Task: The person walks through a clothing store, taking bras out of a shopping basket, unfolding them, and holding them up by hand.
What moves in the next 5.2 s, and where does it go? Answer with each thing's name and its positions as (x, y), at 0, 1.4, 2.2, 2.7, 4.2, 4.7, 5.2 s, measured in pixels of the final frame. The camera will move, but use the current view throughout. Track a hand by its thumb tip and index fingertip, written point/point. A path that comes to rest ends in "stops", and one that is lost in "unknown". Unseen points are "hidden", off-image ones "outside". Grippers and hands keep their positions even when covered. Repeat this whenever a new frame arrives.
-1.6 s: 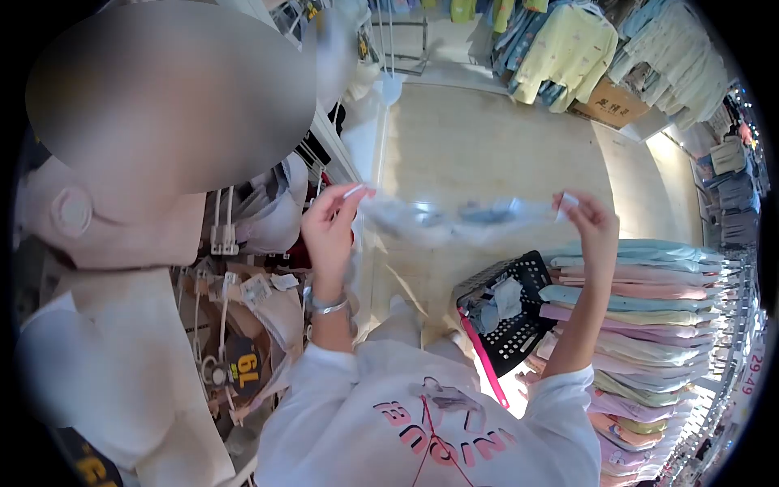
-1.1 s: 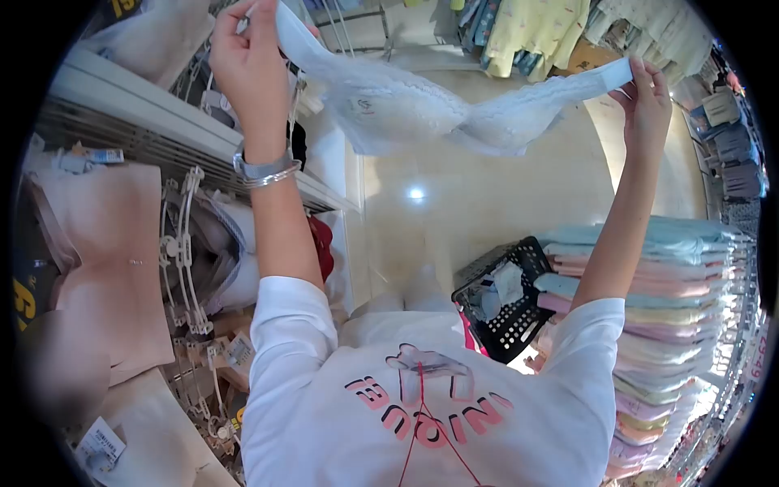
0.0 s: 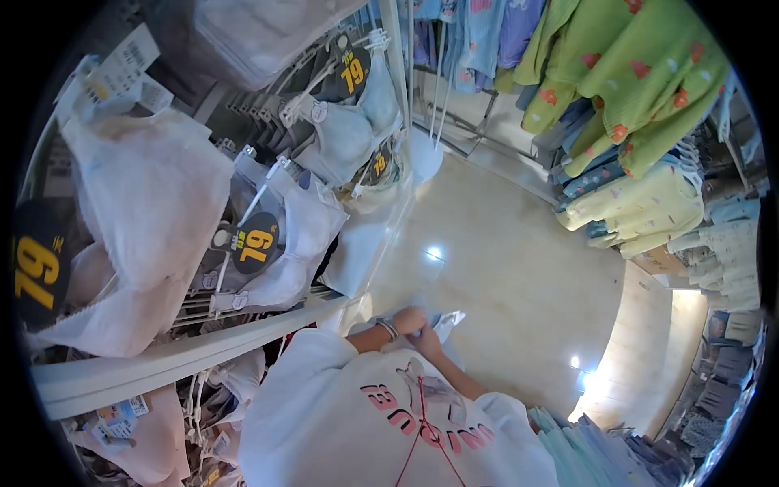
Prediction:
light blue bra: (438, 326) (494, 351) (442, 391) (399, 372) outside outside outside
black shopping basket with pink handle: (433, 437) (433, 437) (433, 437) (433, 437) (397, 444) (386, 446) (369, 453)
left hand: (426, 321)/(422, 320) (534, 365)/(529, 362) (429, 451)/(428, 441) (390, 475)/(390, 470) (348, 486)/(343, 486) outside outside
right hand: (406, 335)/(418, 325) (513, 340)/(510, 331) (452, 378)/(443, 372) (402, 375)/(405, 371) outside outside outside

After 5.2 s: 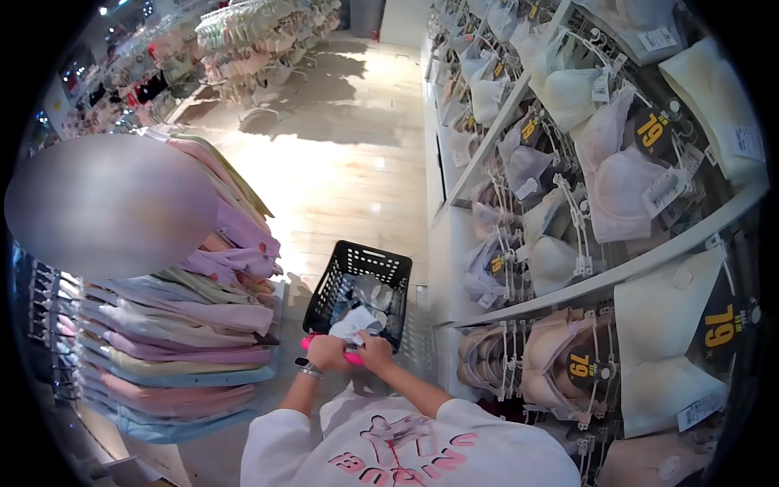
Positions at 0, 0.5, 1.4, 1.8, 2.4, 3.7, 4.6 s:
light blue bra: (354, 325) (368, 274) (369, 141) (368, 109) (369, 88) (378, 47) (381, 30)
black shopping basket with pink handle: (360, 296) (363, 253) (362, 160) (362, 128) (370, 105) (374, 65) (370, 47)
left hand: (350, 363)/(342, 354) (368, 291)/(360, 287) (370, 150)/(362, 150) (371, 110)/(361, 110) (366, 93)/(363, 94) (381, 44)/(375, 47) (384, 28)/(382, 29)
right hand: (361, 345)/(359, 336) (381, 273)/(381, 270) (376, 139)/(376, 139) (373, 106)/(375, 107) (374, 90)/(375, 90) (385, 45)/(386, 46) (387, 27)/(387, 29)

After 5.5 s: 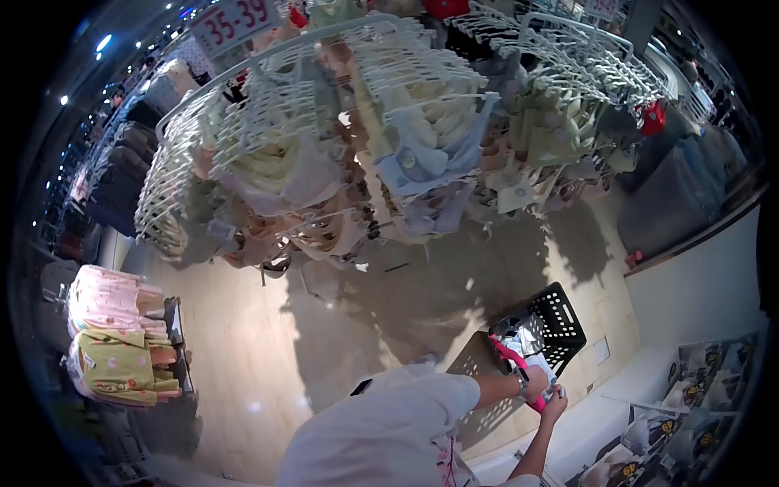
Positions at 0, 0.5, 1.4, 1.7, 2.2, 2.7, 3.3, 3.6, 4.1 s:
light blue bra: (540, 371) (581, 345) (609, 301) (598, 307) (585, 340) (554, 372) (523, 383) (508, 404) (506, 418)
black shopping basket with pink handle: (537, 336) (583, 303) (599, 268) (593, 272) (573, 294) (551, 315) (542, 359) (516, 372) (482, 379)
left hand: (532, 395)/(531, 389) (577, 367)/(575, 366) (601, 324)/(592, 321) (592, 326)/(585, 324) (574, 353)/(570, 350) (542, 377)/(541, 372) (508, 380)/(510, 374) (482, 421)/(482, 416) (485, 457)/(477, 451)
right hand: (557, 386)/(552, 387) (596, 361)/(594, 358) (622, 306)/(618, 305) (615, 312)/(611, 312) (600, 353)/(596, 350) (569, 385)/(564, 385) (538, 388)/(534, 390) (524, 416)/(523, 414) (524, 425)/(525, 420)

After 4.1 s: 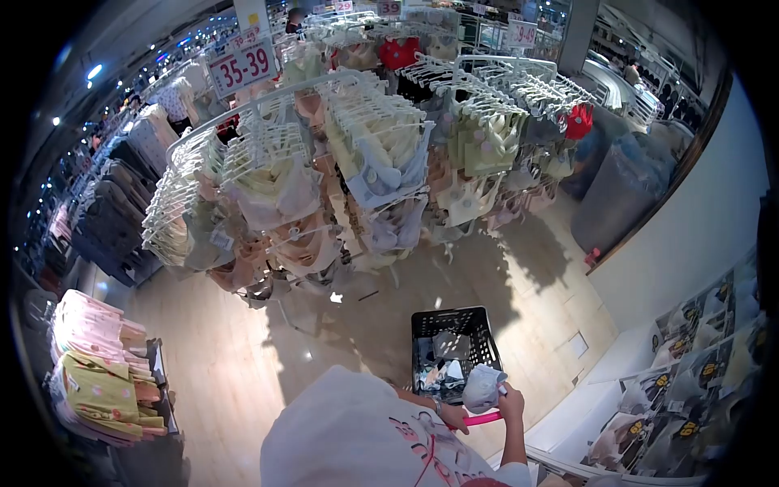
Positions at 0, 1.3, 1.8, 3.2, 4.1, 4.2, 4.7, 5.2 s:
light blue bra: (483, 387) (438, 383) (458, 362) (438, 347) (407, 300) (386, 292) (375, 345) (390, 339)
black shopping basket with pink handle: (453, 354) (435, 347) (422, 336) (417, 318) (421, 311) stops
left hand: (472, 425)/(464, 423) (433, 414)/(433, 410) (446, 408)/(447, 406) (413, 376)/(414, 371) (393, 329)/(384, 299) (377, 330)/(379, 296) (360, 341)/(390, 334) (376, 334)/(387, 316)
right hand: (501, 390)/(501, 387) (461, 388)/(460, 382) (478, 365)/(477, 361) (455, 348)/(455, 348) (414, 310)/(407, 310) (408, 314)/(398, 316) (438, 309)/(403, 316) (446, 324)/(419, 330)

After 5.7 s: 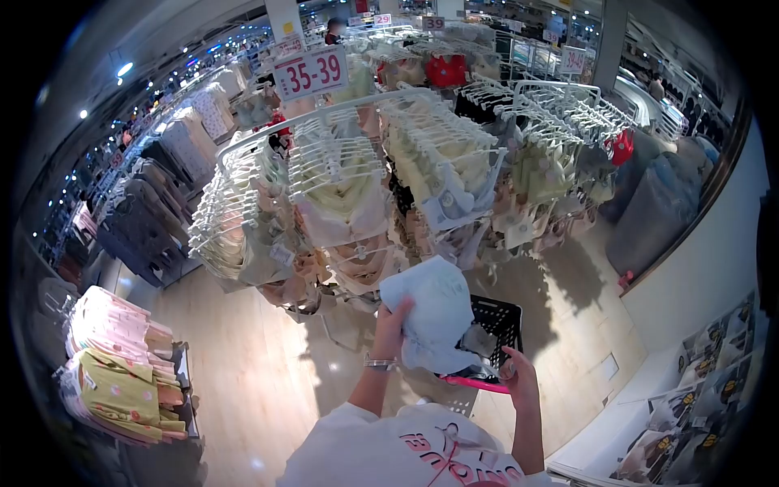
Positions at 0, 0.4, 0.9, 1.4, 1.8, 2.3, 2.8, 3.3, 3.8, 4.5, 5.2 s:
light blue bra: (432, 312) (460, 335) (450, 336) (472, 319) (504, 317) (545, 318) (526, 329) (468, 304) (479, 307) (499, 324) (509, 353)
left hand: (412, 301)/(413, 291) (443, 338)/(442, 329) (427, 339)/(431, 323) (446, 317)/(450, 305) (496, 318)/(498, 313) (536, 301)/(538, 296) (501, 287)/(529, 301) (443, 294)/(458, 289) (468, 306)/(477, 298) (483, 318)/(495, 310) (496, 347)/(495, 343)
right hand: (517, 353)/(505, 349) (446, 372)/(457, 350) (431, 370)/(439, 348) (474, 329)/(476, 316) (506, 334)/(512, 322) (606, 365)/(608, 354) (533, 367)/(533, 352) (505, 335)/(507, 317) (509, 333)/(496, 327) (544, 338)/(531, 325) (561, 348)/(557, 345)

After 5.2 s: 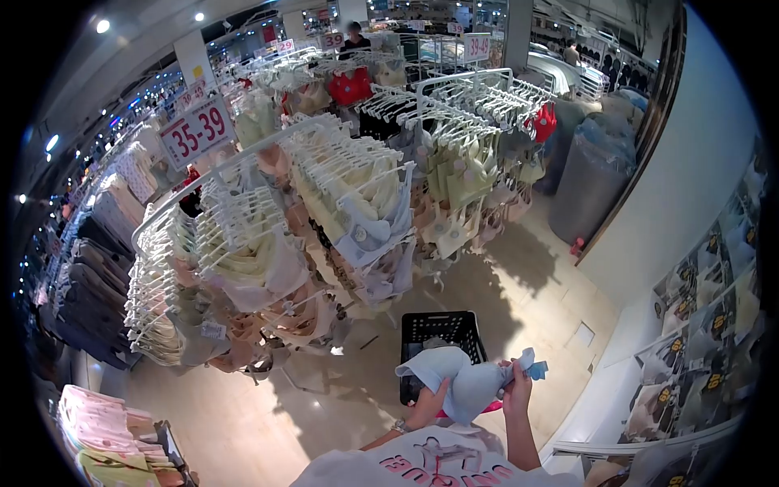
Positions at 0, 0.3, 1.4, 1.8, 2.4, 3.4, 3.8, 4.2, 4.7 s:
light blue bra: (463, 381) (478, 380) (475, 295) (477, 294) (466, 287) (458, 284) (458, 274) (461, 271) (465, 273)
black shopping basket with pink handle: (441, 349) (441, 349) (488, 259) (469, 248) (438, 233) (437, 226) (430, 217) (432, 220) (439, 227)
left hand: (447, 380)/(446, 373) (466, 384)/(457, 397) (469, 287)/(457, 302) (473, 291)/(467, 294) (456, 288)/(453, 291) (454, 285)/(449, 286) (454, 270)/(450, 273) (457, 270)/(456, 273) (460, 277)/(460, 279)
right hand: (519, 363)/(513, 360) (504, 365)/(505, 367) (490, 306)/(491, 306) (494, 307)/(500, 309) (485, 298)/(488, 303) (481, 295)/(481, 303) (480, 286)/(479, 295) (483, 283)/(482, 293) (488, 282)/(485, 293)

